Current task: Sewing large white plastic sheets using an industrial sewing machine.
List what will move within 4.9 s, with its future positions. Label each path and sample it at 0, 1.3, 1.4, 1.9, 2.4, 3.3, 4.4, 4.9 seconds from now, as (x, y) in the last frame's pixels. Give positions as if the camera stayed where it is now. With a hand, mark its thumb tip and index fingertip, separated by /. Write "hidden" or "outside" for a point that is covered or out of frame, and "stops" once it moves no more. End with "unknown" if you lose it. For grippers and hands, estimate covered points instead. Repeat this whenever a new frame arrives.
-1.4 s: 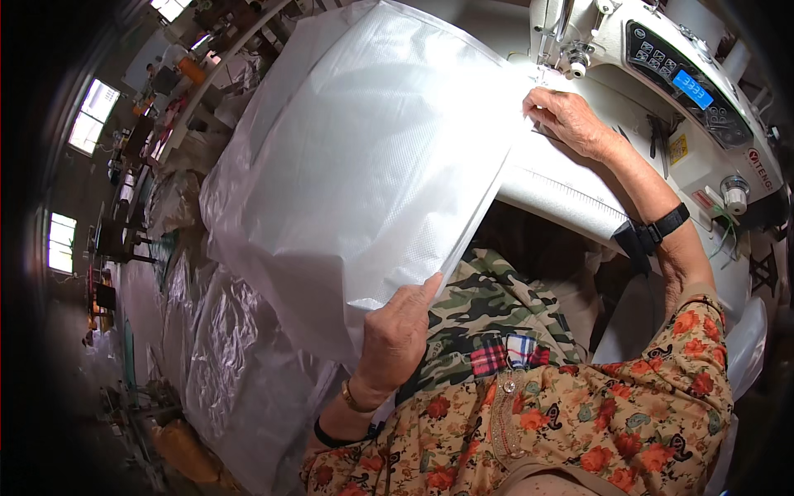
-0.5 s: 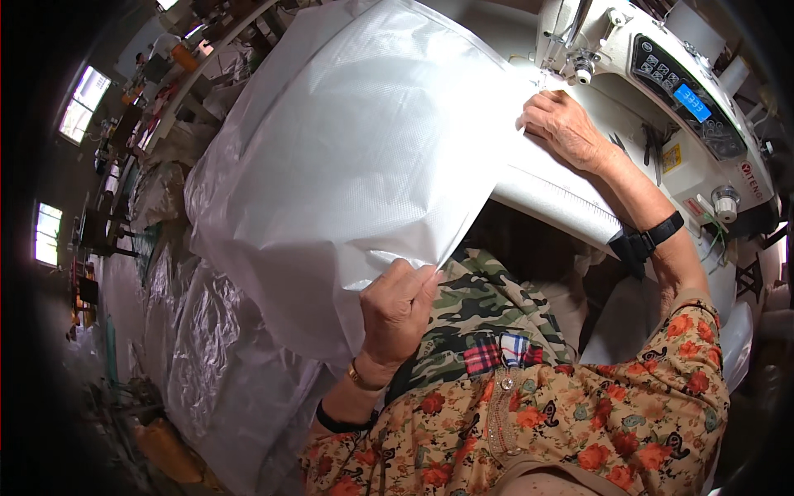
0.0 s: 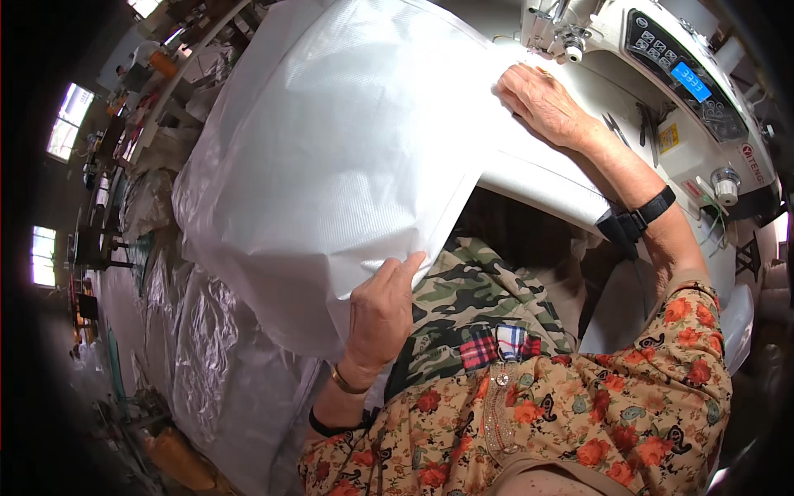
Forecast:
large white plastic sheet with clear liner: (345, 161) (387, 148) (384, 147) (381, 140) (383, 136) (367, 122) (371, 148) (377, 150)
left hand: (405, 282)/(417, 256) (484, 245)/(488, 237) (487, 242)/(485, 239) (486, 237)/(490, 229) (480, 236)/(486, 228) (506, 143)/(499, 145) (411, 109)/(395, 85) (417, 110)/(400, 86)
right hand: (507, 101)/(509, 93) (523, 107)/(524, 99) (524, 108)/(522, 101) (525, 115)/(515, 110) (513, 119)/(512, 114) (516, 128)/(513, 103) (444, 264)/(446, 259) (417, 299)/(421, 288)

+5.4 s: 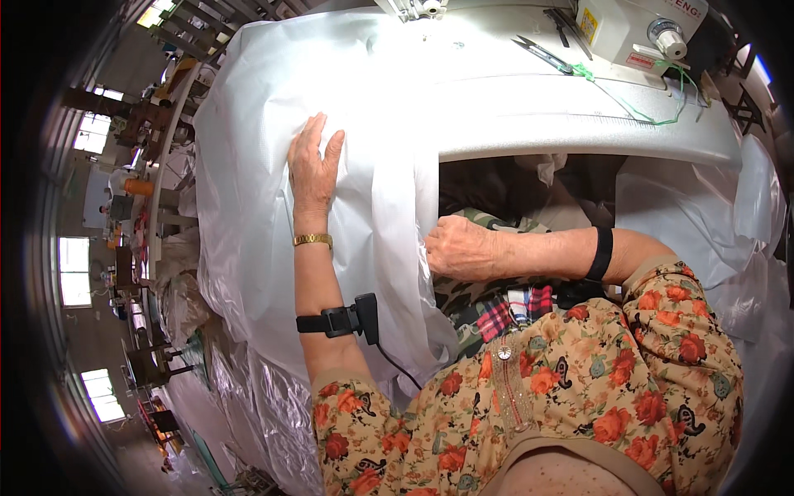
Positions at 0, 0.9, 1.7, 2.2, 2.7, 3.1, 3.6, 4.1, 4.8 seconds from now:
large white plastic sheet with clear liner: (329, 184) (373, 187) (362, 191) (357, 196) (351, 221) (356, 212) (354, 221) (357, 229) (368, 215)
left hand: (343, 130)/(323, 117) (336, 130)/(323, 116) (422, 277)/(426, 237) (342, 287)/(334, 250) (391, 291)/(404, 265) (388, 289)/(383, 291) (349, 274)/(340, 271) (376, 264)/(362, 246) (424, 298)/(427, 300)
right hand: (436, 262)/(437, 254) (576, 232)/(575, 225) (430, 306)/(447, 305) (455, 346)/(449, 346) (451, 289)/(429, 282) (456, 288)/(451, 286) (486, 331)/(481, 341) (477, 342)/(480, 352) (451, 364)/(459, 352)

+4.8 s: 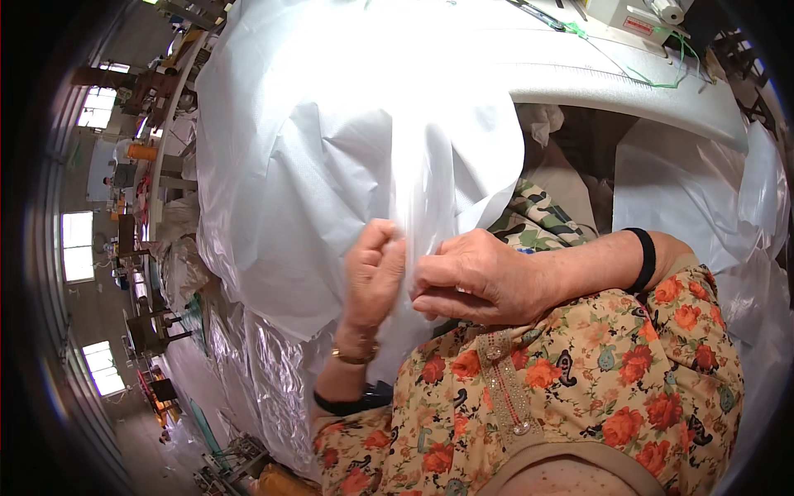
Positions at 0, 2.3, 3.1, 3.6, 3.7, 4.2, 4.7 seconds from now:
large white plastic sheet with clear liner: (347, 149) (323, 173) (326, 170) (331, 157) (337, 149) (317, 87) (305, 137)
left hand: (401, 239)/(404, 242) (432, 236)/(432, 237) (430, 252)/(441, 249) (404, 230)/(407, 236) (374, 229)/(377, 234) (335, 181)/(330, 183) (403, 244)/(404, 240)
right hand: (420, 305)/(431, 294) (452, 305)/(457, 291) (438, 333)/(432, 320) (425, 328)/(411, 325) (432, 274)/(413, 257) (322, 192)/(309, 178) (420, 232)/(408, 217)

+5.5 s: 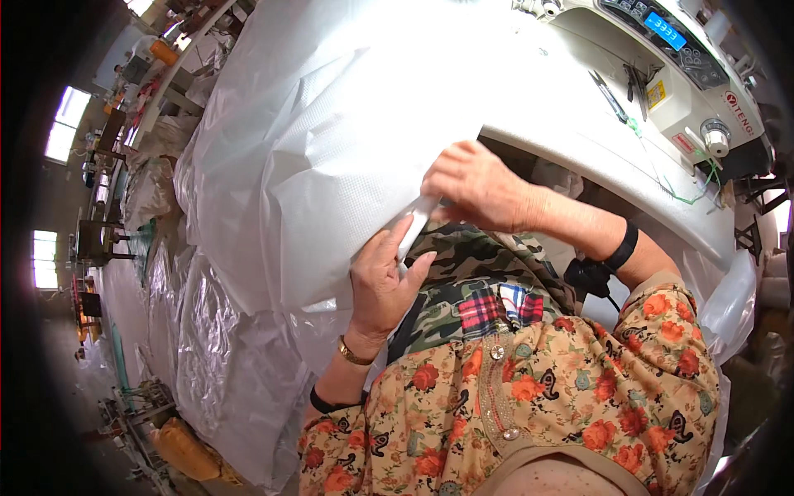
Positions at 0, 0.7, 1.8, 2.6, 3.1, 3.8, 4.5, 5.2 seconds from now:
large white plastic sheet with clear liner: (335, 155) (333, 147) (374, 89) (343, 99) (353, 108) (386, 106) (403, 117) (391, 114)
left hand: (417, 250)/(411, 222) (396, 236)/(398, 222) (464, 208)/(454, 210) (491, 68)/(481, 71) (405, 90)/(403, 74) (396, 62)/(403, 60) (413, 53)/(416, 53) (442, 201)/(436, 190)
right hand: (435, 213)/(433, 193) (464, 145)/(476, 124) (492, 87)/(513, 68) (502, 76)/(505, 71) (499, 75)/(506, 70) (459, 215)/(466, 235) (494, 125)/(481, 114) (453, 262)/(450, 278)

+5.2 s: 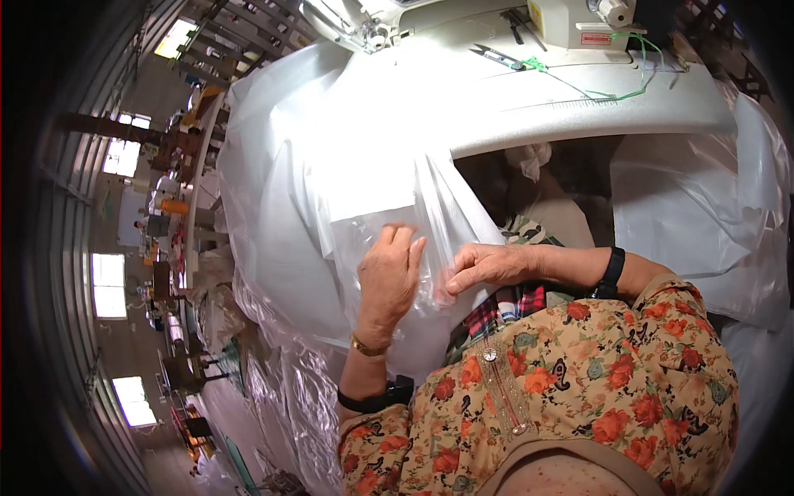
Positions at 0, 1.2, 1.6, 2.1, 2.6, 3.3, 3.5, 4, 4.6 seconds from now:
large white plastic sheet with clear liner: (341, 198) (352, 215) (350, 206) (351, 201) (355, 199) (354, 198) (354, 198) (354, 198) (344, 201)
left hand: (420, 242)/(414, 234) (413, 219)/(415, 192) (418, 211)/(418, 216) (412, 205)/(418, 204) (417, 201)/(420, 207) (403, 204)/(403, 204) (408, 204)/(407, 205) (400, 201)/(400, 204) (424, 198)/(424, 202)
right hand: (448, 289)/(457, 302) (446, 259)/(447, 280) (430, 272)/(438, 284) (432, 286)/(454, 275) (429, 290)/(449, 278) (431, 231)/(440, 248) (424, 211)/(427, 233) (426, 223)/(437, 240) (452, 316)/(479, 270)

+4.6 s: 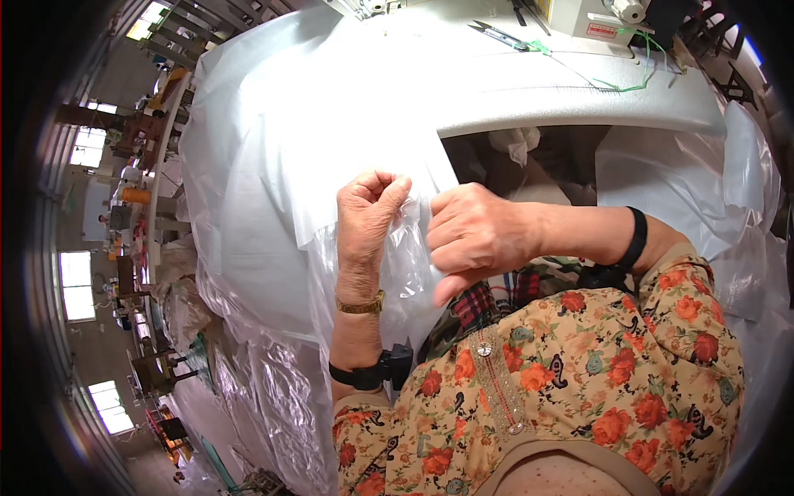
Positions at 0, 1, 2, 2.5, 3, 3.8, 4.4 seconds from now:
large white plastic sheet with clear liner: (316, 180) (315, 134) (292, 187) (291, 215) (292, 217) (305, 202) (306, 144)
left hand: (405, 178)/(404, 182) (314, 138)/(315, 146) (409, 200)/(411, 204) (428, 211)/(418, 206) (407, 221)/(394, 180) (418, 200)/(421, 187) (431, 167)/(423, 176)
right hand: (443, 311)/(470, 259) (388, 206)/(397, 152) (421, 175)/(407, 169) (425, 193)/(417, 184) (417, 181)/(414, 172) (416, 106)/(408, 73) (408, 86)/(424, 59)

